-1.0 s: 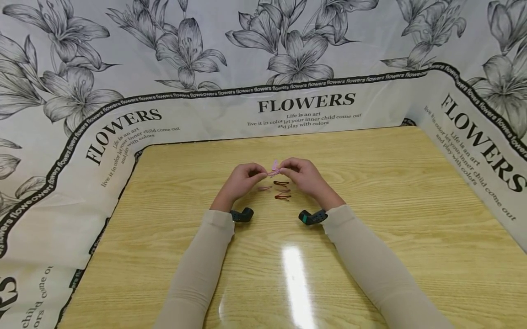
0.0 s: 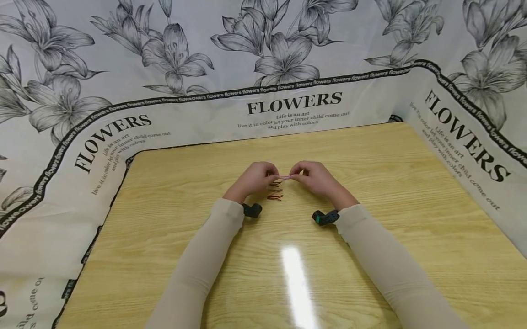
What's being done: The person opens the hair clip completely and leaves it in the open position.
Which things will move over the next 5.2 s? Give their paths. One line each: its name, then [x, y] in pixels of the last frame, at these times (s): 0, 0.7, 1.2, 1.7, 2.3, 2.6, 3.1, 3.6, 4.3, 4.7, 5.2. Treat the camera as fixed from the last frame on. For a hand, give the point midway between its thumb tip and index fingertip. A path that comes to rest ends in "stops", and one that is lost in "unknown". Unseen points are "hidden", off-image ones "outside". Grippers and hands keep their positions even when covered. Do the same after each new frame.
pink hair clip: [284, 177] [289, 183] [289, 185] stops
left hand: [286, 177] [291, 182] [289, 185] [289, 185] [287, 185] [286, 184] [286, 183] [281, 177] [271, 173] [268, 172] [267, 170]
right hand: [298, 176] [303, 182] [303, 183] [303, 184] [302, 184] [302, 184] [301, 182] [298, 179] [292, 175] [285, 171] [282, 163]

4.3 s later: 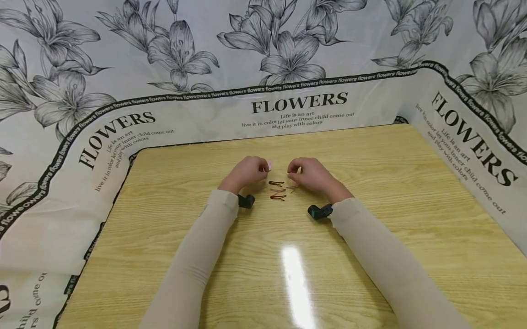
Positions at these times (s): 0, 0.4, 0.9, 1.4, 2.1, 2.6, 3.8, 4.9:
left hand: [275, 173] [272, 171] [271, 170] [273, 170] [273, 171] [273, 170] [273, 161] [275, 166]
right hand: [296, 175] [289, 171] [286, 163] [280, 159] [278, 160] [281, 162] [283, 160] [286, 165]

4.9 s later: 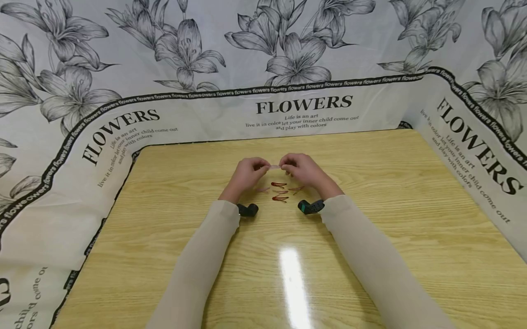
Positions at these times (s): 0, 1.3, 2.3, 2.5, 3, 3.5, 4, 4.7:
pink hair clip: [275, 166] [278, 176] [266, 177] [262, 178] [260, 180] stops
left hand: [278, 167] [280, 176] [270, 175] [266, 175] [263, 178] stops
right hand: [289, 166] [292, 175] [279, 177] [276, 177] [273, 177] stops

